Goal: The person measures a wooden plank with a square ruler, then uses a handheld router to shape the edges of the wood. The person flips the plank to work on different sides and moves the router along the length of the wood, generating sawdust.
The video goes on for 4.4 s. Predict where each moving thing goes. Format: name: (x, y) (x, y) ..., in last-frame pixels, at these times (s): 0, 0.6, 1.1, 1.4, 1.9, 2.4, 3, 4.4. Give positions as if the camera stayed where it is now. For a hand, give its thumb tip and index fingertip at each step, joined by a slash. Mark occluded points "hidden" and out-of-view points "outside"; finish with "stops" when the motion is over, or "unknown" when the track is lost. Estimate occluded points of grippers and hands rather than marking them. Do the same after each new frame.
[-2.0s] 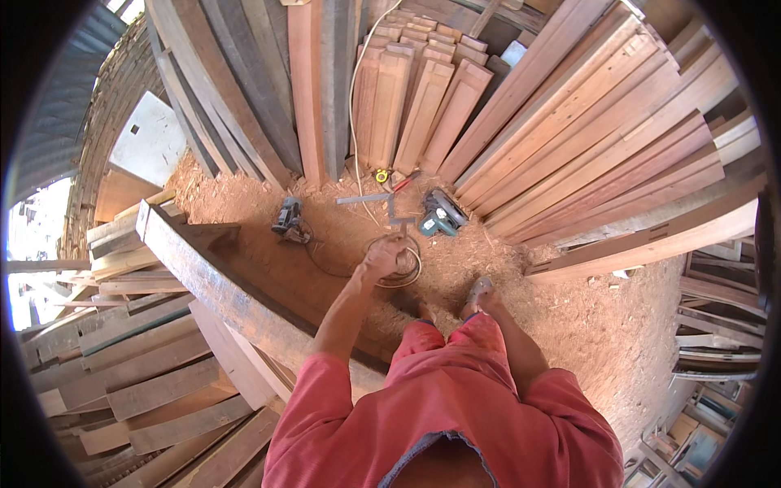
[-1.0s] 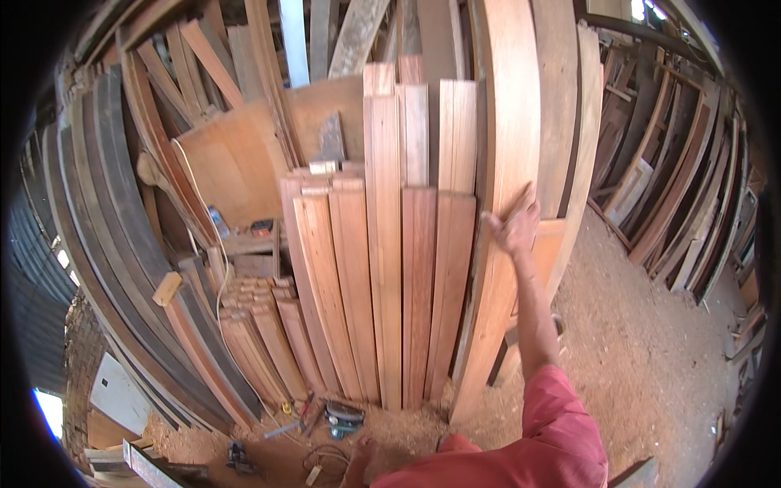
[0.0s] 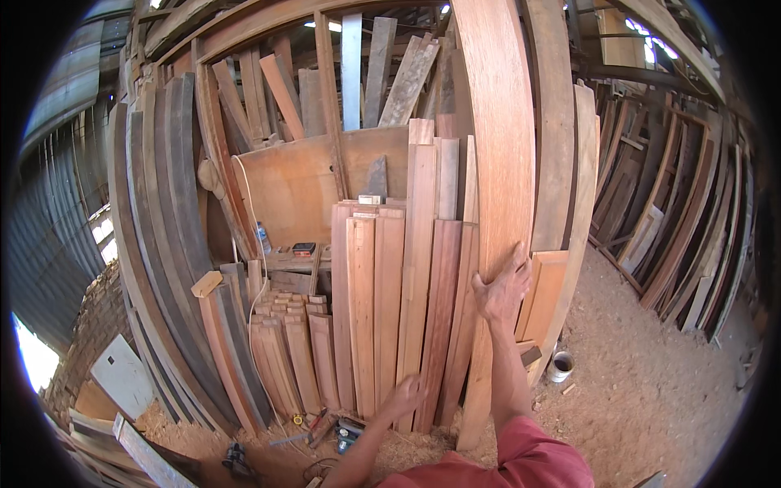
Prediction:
long light reddish wooden plank: (505, 195) (361, 209) (168, 315) (82, 441) hidden outside (172, 428) (225, 437)
left hand: (424, 391)/(416, 379) (387, 307)/(395, 294) (349, 424)/(317, 403) outside unknown
right hand: (476, 275)/(523, 243) (470, 312)/(454, 300) (374, 412)/(355, 427) (350, 476)/outside outside outside (210, 443)/(196, 445) (266, 439)/(263, 447)

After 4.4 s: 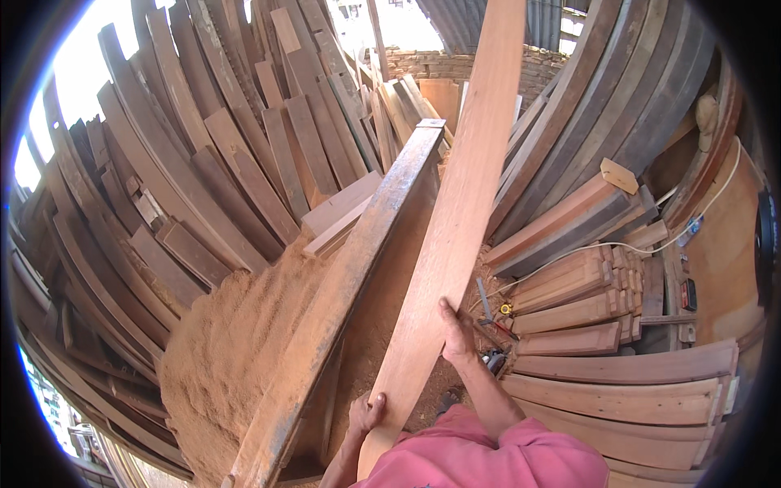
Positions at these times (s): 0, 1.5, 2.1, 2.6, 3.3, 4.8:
long light reddish wooden plank: (449, 250) (386, 267) (379, 283) (368, 316) (349, 351) (371, 320)
left hand: (385, 396)/(380, 400) (347, 310)/(335, 309) (349, 331)/(337, 309) (366, 302)/(339, 289) (319, 406)/(296, 385) (320, 410)/(297, 383)
right hand: (443, 305)/(438, 297) (384, 255)/(400, 260) (387, 253)/(396, 254) (400, 237)/(408, 244) (383, 263)/(389, 271) (371, 295)/(386, 293)

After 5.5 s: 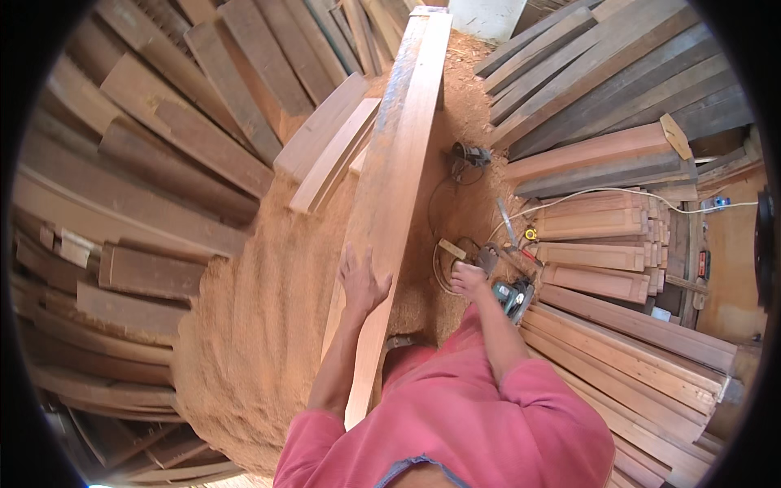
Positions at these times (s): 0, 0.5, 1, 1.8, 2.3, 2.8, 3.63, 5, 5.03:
long light reddish wooden plank: (387, 232) (394, 146) (362, 145) (403, 146) (391, 195) (391, 195) (391, 195) (344, 330) (347, 330)
gray handheld router with black handle: (470, 157) (470, 157) (470, 157) (493, 165) (473, 259) (491, 322) (468, 394) outside outside
left hand: (386, 277)/(365, 249) (417, 164)/(395, 134) (415, 168)/(395, 133) (431, 155)/(408, 125) (470, 272)/(460, 223) (487, 328)/(479, 270) (415, 398)/(380, 388) (331, 444)/(314, 432) (326, 443)/(313, 432)
right hand: (455, 262)/(454, 266) (515, 191)/(513, 197) (485, 172)/(482, 179) (497, 195)/(497, 190) (487, 300)/(487, 287) (498, 358)/(498, 345) (487, 397)/(488, 389) outside outside

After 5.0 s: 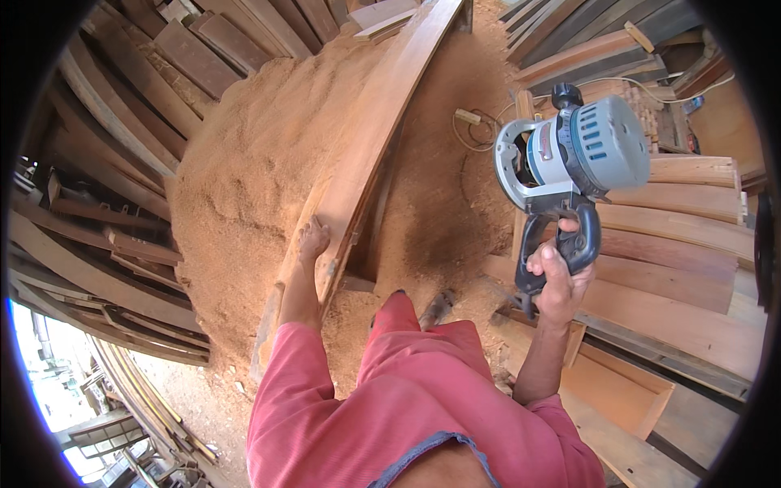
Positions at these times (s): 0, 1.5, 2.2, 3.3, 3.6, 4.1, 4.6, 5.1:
long light reddish wooden plank: (384, 100) (326, 128) stops
gray handheld router with black handle: (574, 159) (356, 224) (363, 209) (378, 167) (379, 161) (386, 148) (394, 136) (398, 127)
left hand: (327, 226)/(314, 217) (328, 232)/(327, 219) (326, 233)/(326, 229) stops
right hand: (548, 248)/(562, 221) (328, 272)/(337, 261) (338, 258)/(341, 252) (354, 218)/(361, 212) (356, 212)/(361, 205) (364, 196)/(370, 190) (373, 183)/(380, 177) (377, 173)/(385, 166)

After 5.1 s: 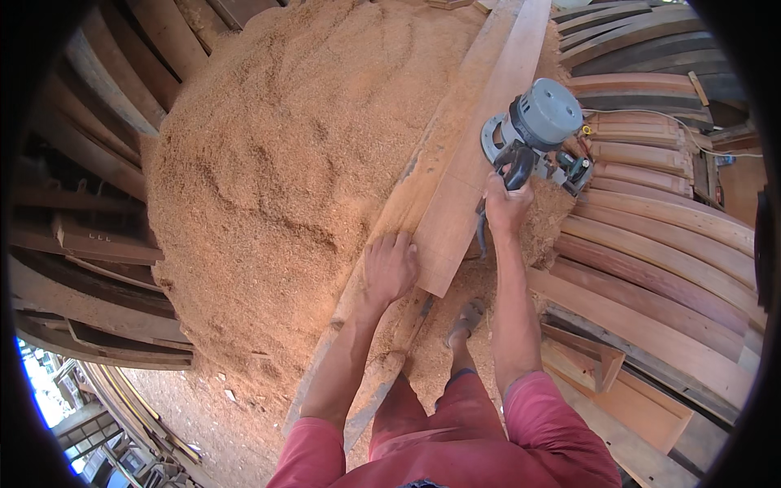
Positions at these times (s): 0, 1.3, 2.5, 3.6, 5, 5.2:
gray handheld router with black handle: (533, 124) (537, 103) (542, 81) (546, 63) (550, 43) (551, 41)
left hand: (411, 249)/(407, 240) (394, 190)/(378, 179) (391, 198)/(375, 188) (390, 204)/(373, 192) (386, 213)/(370, 199) (386, 213)/(370, 201)
right hand: (492, 176)/(500, 168) (500, 148)/(509, 139) (510, 120)/(517, 114) (518, 96)/(524, 92) (527, 71)/(531, 69) (529, 68)/(532, 66)

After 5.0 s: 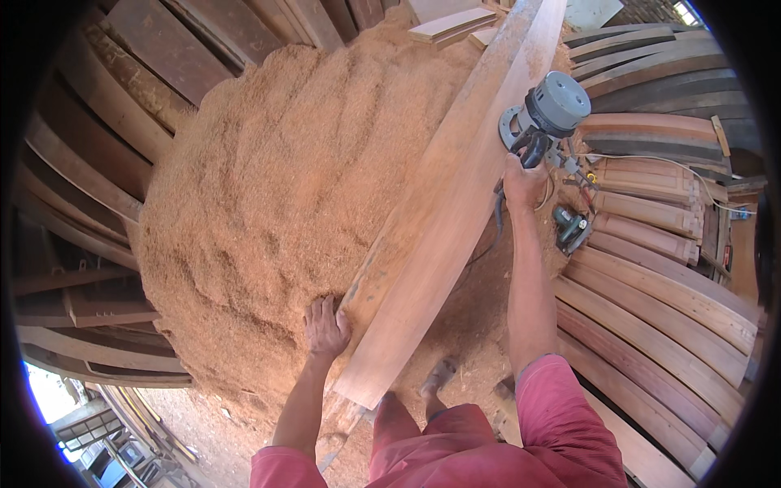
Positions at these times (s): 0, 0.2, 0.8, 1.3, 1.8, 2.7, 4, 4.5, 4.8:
gray handheld router with black handle: (547, 116) (548, 111) (552, 100) (560, 79) (562, 68) (565, 56) (566, 42) (566, 39) (565, 35)
left hand: (342, 314)/(330, 296) (342, 314)/(330, 297) (343, 318)/(330, 301) (366, 249)/(350, 231) (433, 159)/(419, 157) (444, 140)/(430, 137) (441, 146)/(428, 143) stops
right hand: (511, 156)/(518, 151) (514, 150)/(521, 145) (525, 138)/(529, 136) (534, 112)/(537, 110) (537, 102)/(540, 101) (542, 85)/(545, 85) (546, 67)/(549, 67) (547, 63)/(551, 63) (548, 58)/(550, 58)

